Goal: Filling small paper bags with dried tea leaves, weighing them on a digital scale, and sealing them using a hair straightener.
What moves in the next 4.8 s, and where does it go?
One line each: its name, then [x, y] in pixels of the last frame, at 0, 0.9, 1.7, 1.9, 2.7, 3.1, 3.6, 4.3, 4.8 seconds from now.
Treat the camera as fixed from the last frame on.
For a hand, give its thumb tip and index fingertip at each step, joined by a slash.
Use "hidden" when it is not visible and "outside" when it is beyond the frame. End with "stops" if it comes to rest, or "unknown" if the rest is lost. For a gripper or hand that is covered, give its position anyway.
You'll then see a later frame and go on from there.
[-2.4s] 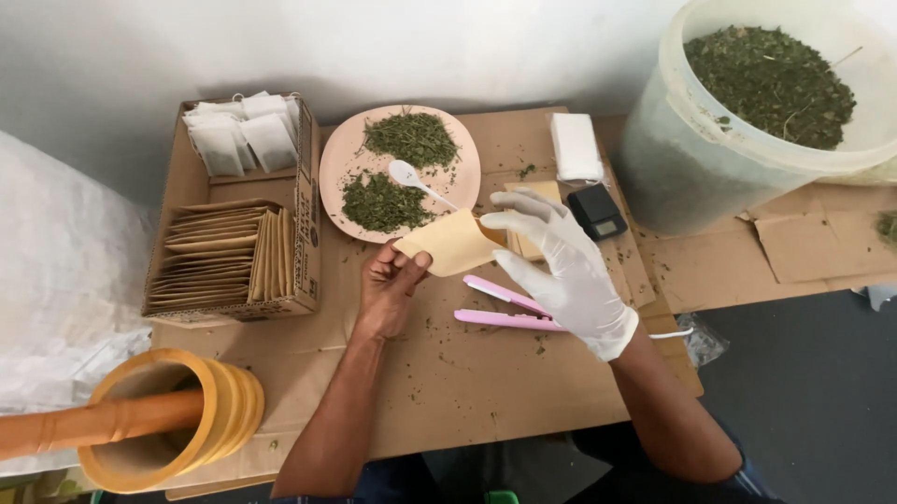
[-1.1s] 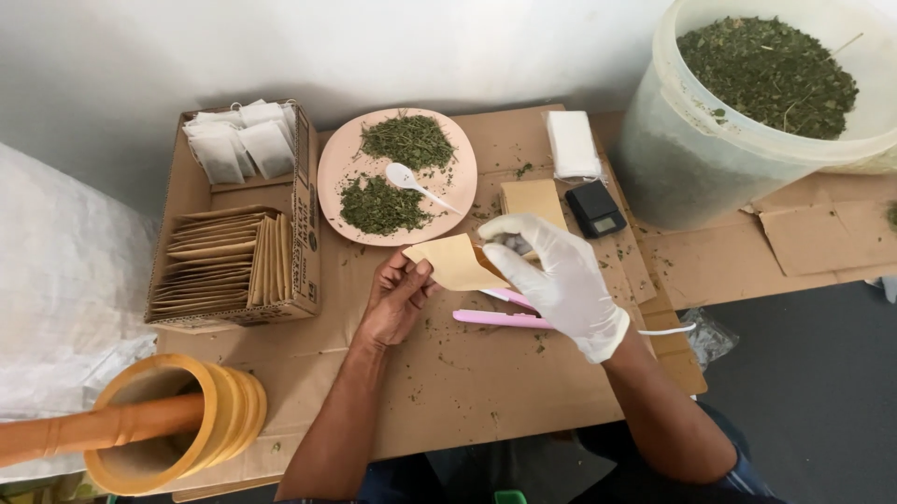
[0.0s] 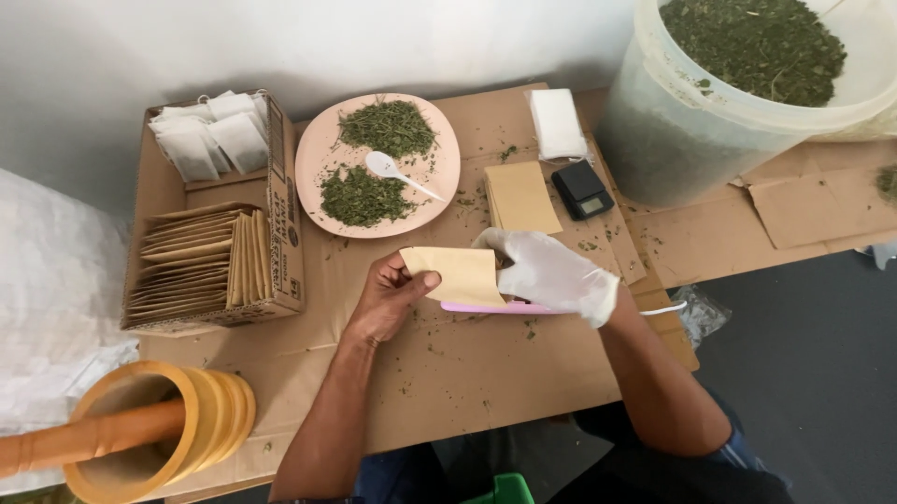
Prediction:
small brown paper bag: [455, 274] [440, 251] [438, 286] [443, 284] [448, 264] [447, 260] [441, 263] [451, 279] [451, 245]
left hand: [434, 278]/[434, 260] [408, 267]/[419, 241] [423, 267]/[426, 261] [428, 264]/[430, 263] [425, 278]/[434, 248] [418, 275]/[432, 232] [426, 268]/[447, 235] [433, 276]/[455, 248] [426, 276]/[429, 253]
right hand: [486, 284]/[479, 273] [474, 244]/[473, 259] [464, 266]/[468, 259] [462, 267]/[464, 258] [464, 270]/[449, 244] [468, 264]/[449, 238] [453, 272]/[444, 256] [449, 305]/[459, 278] [471, 256]/[471, 231]

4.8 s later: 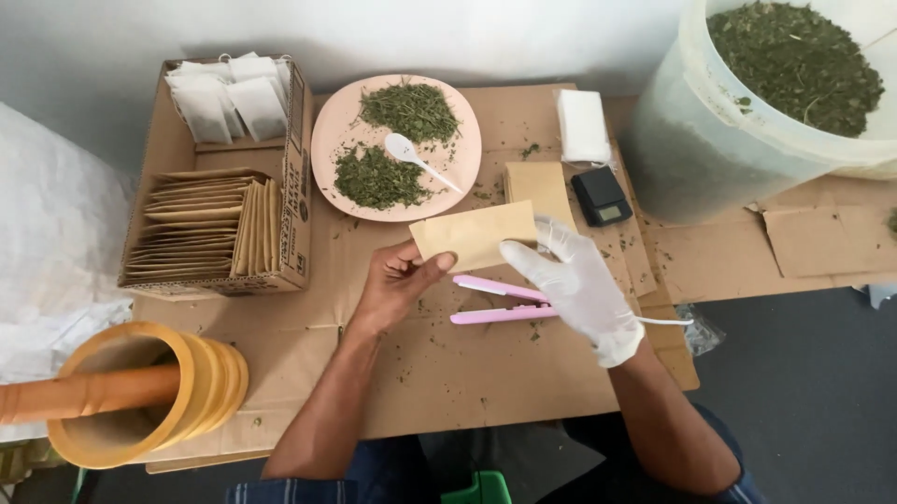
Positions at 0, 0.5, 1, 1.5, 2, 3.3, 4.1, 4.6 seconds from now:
small brown paper bag: [475, 235] [479, 251] [484, 256] [457, 235] [476, 248] [476, 295] [470, 305] [474, 313]
left hand: [443, 264]/[449, 242] [448, 275]/[455, 250] [450, 279]/[460, 262] [437, 260]/[443, 241] [463, 273]/[459, 254] [455, 267]/[450, 271] [455, 269]/[455, 259] [455, 268]/[464, 264]
right hand: [499, 249]/[500, 224] [489, 284]/[477, 258] [496, 296]/[474, 256] [509, 249]/[530, 225] [487, 260]/[508, 238] [486, 270]/[480, 255] [493, 278]/[482, 261] [491, 285]/[482, 272]

